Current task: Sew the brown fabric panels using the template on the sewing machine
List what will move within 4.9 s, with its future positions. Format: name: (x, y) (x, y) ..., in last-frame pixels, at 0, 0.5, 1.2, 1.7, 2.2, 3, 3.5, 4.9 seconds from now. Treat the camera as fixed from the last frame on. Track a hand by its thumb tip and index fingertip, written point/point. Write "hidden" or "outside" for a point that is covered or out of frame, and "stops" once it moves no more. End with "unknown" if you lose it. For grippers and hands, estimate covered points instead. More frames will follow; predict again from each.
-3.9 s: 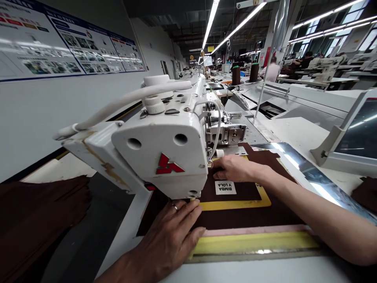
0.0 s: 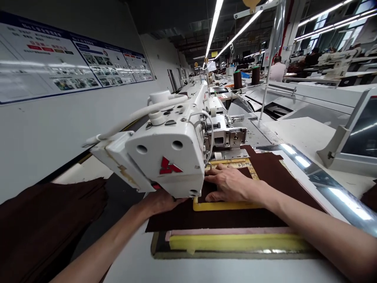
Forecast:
brown fabric panel with white label: (227, 198) (227, 199) (227, 196) (225, 195) (226, 197) (229, 215) (233, 227) (236, 237)
right hand: (206, 200)/(203, 183) (205, 200)/(202, 185) (205, 201)/(203, 182) (205, 197)/(202, 183) (206, 199)/(202, 183) (206, 221)/(205, 198) (206, 238)/(200, 204) (218, 244)/(208, 219)

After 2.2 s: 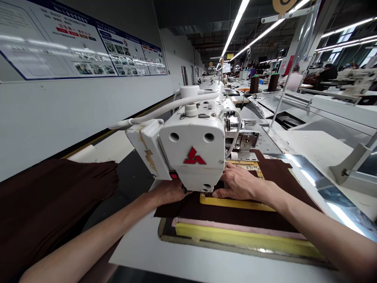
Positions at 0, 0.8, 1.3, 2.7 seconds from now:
brown fabric panel with white label: (233, 196) (235, 213) (239, 225) (241, 235)
left hand: (194, 189)/(196, 181) (194, 202)/(202, 186) (191, 215)/(198, 198) (188, 227)/(199, 213)
right hand: (213, 195)/(210, 179) (213, 215)/(211, 193) (212, 231)/(207, 199) (223, 238)/(214, 214)

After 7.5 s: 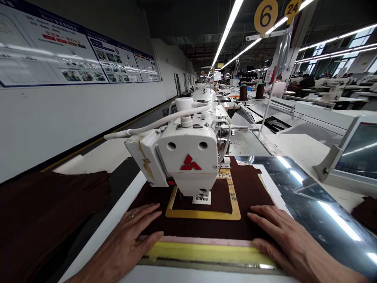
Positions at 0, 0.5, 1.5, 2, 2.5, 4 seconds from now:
brown fabric panel with white label: (206, 204) (205, 205) (204, 204) hidden hidden outside
left hand: (154, 235)/(160, 211) (157, 227)/(160, 209) (159, 216)/(159, 216) unknown
right hand: (258, 240)/(246, 216) (257, 239)/(246, 216) (254, 230)/(250, 231) unknown

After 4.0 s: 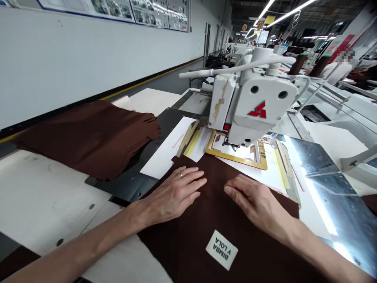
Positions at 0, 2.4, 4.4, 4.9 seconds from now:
brown fabric panel with white label: (219, 228) (205, 232) (176, 196) (177, 213)
left hand: (199, 192)/(211, 181) (185, 218)/(166, 232) unknown

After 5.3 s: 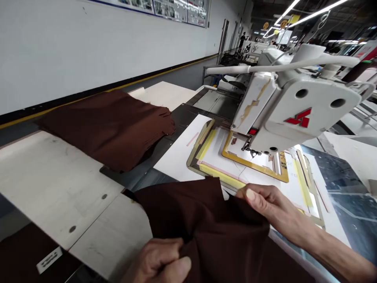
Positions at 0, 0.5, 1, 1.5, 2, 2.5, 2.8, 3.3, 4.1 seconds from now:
brown fabric panel with white label: (212, 240) (206, 280) (219, 274) (212, 275) (210, 266) (218, 259) (217, 260) (217, 258) (219, 261)
right hand: (241, 191)/(242, 207) (202, 236)/(223, 248) (218, 208)/(228, 211) (221, 248)/(228, 230) (210, 221)/(215, 233) (215, 212)/(218, 215) (216, 209)/(217, 210) (219, 213)/(210, 226) unknown

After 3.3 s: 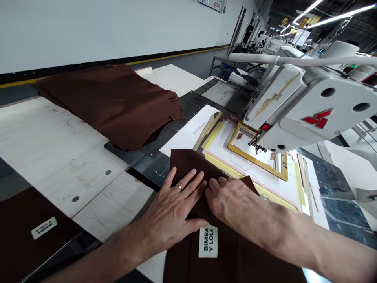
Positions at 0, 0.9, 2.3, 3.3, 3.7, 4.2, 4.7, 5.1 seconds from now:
brown fabric panel with white label: (219, 237) (220, 241) (255, 277) (246, 272) (248, 276) (239, 270) (234, 268) (215, 234)
left hand: (207, 223)/(208, 186) (211, 231)/(208, 187) (239, 193)/(236, 191) (236, 195)/(233, 194) (237, 195)/(234, 194) (232, 192)/(232, 192) (232, 190)/(232, 191) (206, 165)/(206, 165)

